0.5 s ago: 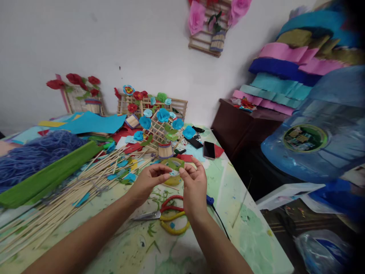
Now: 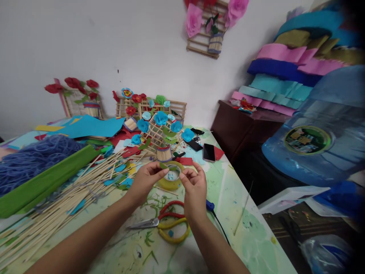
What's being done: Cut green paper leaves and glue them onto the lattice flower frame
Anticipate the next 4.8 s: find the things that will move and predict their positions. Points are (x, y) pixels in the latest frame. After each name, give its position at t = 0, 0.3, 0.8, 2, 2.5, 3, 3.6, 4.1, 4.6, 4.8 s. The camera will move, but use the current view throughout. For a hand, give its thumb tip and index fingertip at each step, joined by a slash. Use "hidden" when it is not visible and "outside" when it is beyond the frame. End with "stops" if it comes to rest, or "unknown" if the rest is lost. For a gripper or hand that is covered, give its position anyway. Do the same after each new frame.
stick lattice frame with blue flowers: (160, 135) (160, 135) (162, 134) (160, 138) (161, 139) (162, 138) (163, 138) (166, 137) (168, 136) (169, 137)
small green paper leaf: (165, 167) hidden hidden hidden hidden hidden hidden hidden hidden (163, 151)
left hand: (169, 169)/(167, 170) (155, 147)/(150, 147) (156, 138)/(153, 141) (150, 142)/(148, 146) (150, 142)/(149, 146) (152, 141)/(151, 145) (152, 137)/(150, 137) (158, 140)/(158, 141) (161, 140)/(160, 144) (165, 145)/(163, 151)
right hand: (183, 172)/(195, 164) (195, 186)/(204, 175) (191, 164)/(196, 153) (175, 143)/(172, 144) (175, 143)/(173, 144) (176, 143)/(173, 144) (175, 141)/(175, 144) (178, 142)/(177, 143) stops

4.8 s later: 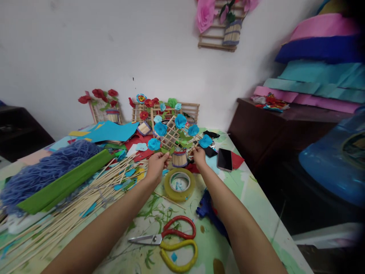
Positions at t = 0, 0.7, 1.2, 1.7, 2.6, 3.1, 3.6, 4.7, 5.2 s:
small green paper leaf: (169, 158) (166, 160) (165, 161) (166, 164) (168, 164) (179, 171) (181, 178) (181, 179) (169, 168)
left hand: (171, 152)/(170, 157) (172, 162)/(168, 167) (169, 164)/(164, 170) (171, 165)/(165, 171) (173, 165)/(168, 171) (183, 175)/(183, 175) (186, 182)/(186, 181) (185, 188)/(181, 186) (172, 175)/(168, 176)
right hand: (190, 146)/(190, 147) (192, 147)/(192, 150) (189, 148)/(189, 149) (185, 148)/(185, 149) (187, 152)/(189, 153) (179, 175)/(186, 180) (186, 179)/(193, 185) (186, 184)/(189, 190) (191, 181)/(196, 185)

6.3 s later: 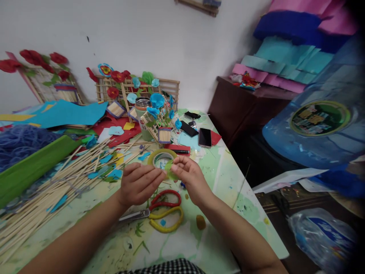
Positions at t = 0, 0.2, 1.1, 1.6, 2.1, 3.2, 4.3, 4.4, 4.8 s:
small green paper leaf: (170, 170) (172, 171) (160, 167) (160, 167) (163, 173) (161, 173) stops
left hand: (158, 179)/(162, 178) (159, 178)/(163, 177) (157, 168)/(157, 171) (154, 165)/(154, 167) (162, 170)/(162, 171) (160, 166)/(161, 168) (145, 155)/(146, 156) (150, 158)/(150, 159) (158, 168)/(159, 168)
right hand: (171, 167)/(175, 164) (170, 169)/(176, 163) (175, 162)/(175, 161) (174, 169)/(170, 163) (165, 178)/(159, 168) (160, 184)/(156, 164) (160, 184)/(155, 164) (161, 182)/(156, 165) (162, 177)/(157, 169)

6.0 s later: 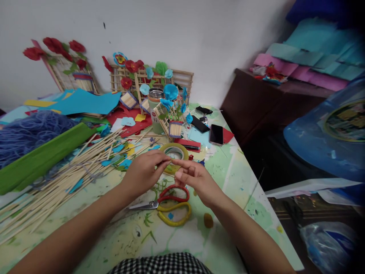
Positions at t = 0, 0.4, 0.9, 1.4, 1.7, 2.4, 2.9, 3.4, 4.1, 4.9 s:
left hand: (169, 162)/(171, 161) (167, 165)/(170, 166) (165, 155)/(164, 158) (176, 167)/(174, 169) (177, 170)/(175, 171) (184, 184)/(181, 182) (184, 180)/(180, 183) (179, 170)/(177, 170) (169, 158)/(167, 161) (168, 166)/(171, 163)
right hand: (175, 174)/(168, 161) (171, 178)/(165, 164) (173, 174)/(172, 170) (179, 167)/(174, 166) (173, 172)/(170, 164) (183, 182)/(173, 184) (178, 175)/(181, 183) (195, 159)/(196, 163) (173, 173)/(170, 178) (175, 173)/(167, 163)

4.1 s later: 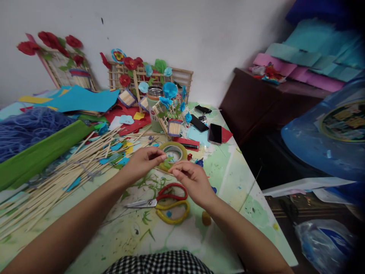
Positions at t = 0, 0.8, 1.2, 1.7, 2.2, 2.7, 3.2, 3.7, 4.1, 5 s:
small green paper leaf: (168, 161) (170, 165) (168, 164) (167, 164) (167, 165) (167, 163) (171, 166) (173, 166) (170, 166) (170, 165)
left hand: (168, 156)/(165, 159) (166, 164)/(170, 161) (163, 165)/(164, 167) (158, 155)/(159, 155) (167, 160)/(168, 160) (165, 157)/(165, 158) (171, 164)/(171, 164) (173, 166)/(170, 168) (172, 168)/(167, 169) (167, 162)/(167, 159)
right hand: (172, 172)/(168, 176) (174, 171)/(166, 161) (171, 178)/(162, 165) (171, 177)/(164, 162) (173, 176)/(165, 159) (175, 170)/(166, 162) (177, 165)/(172, 163) (176, 167)/(174, 159) (174, 171)/(172, 170) (175, 170)/(171, 172)

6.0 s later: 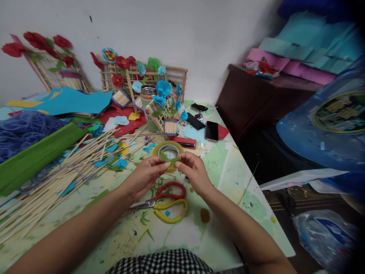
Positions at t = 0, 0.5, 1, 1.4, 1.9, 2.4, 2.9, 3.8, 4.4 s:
small green paper leaf: (171, 161) (170, 161) (169, 161) (169, 161) (169, 162) (171, 163) (168, 156) (156, 155) (174, 174)
blue hot glue gun: (212, 187) (212, 187) (212, 187) (212, 187) (212, 187) (212, 187) (212, 187) (201, 170) (192, 174)
left hand: (172, 164)/(171, 163) (172, 164)/(167, 167) (172, 166)/(168, 170) (169, 165)/(168, 169) (169, 167)/(169, 168) (168, 166)/(166, 170) (168, 159)/(164, 161) (158, 159)/(155, 152) (174, 176)/(172, 172)
right hand: (174, 163)/(177, 164) (176, 161)/(177, 162) (176, 163)/(171, 166) (175, 164)/(171, 166) (175, 164)/(173, 168) (181, 159)/(179, 163) (181, 163)/(183, 165) (202, 175)/(205, 175) (177, 185)/(184, 183)

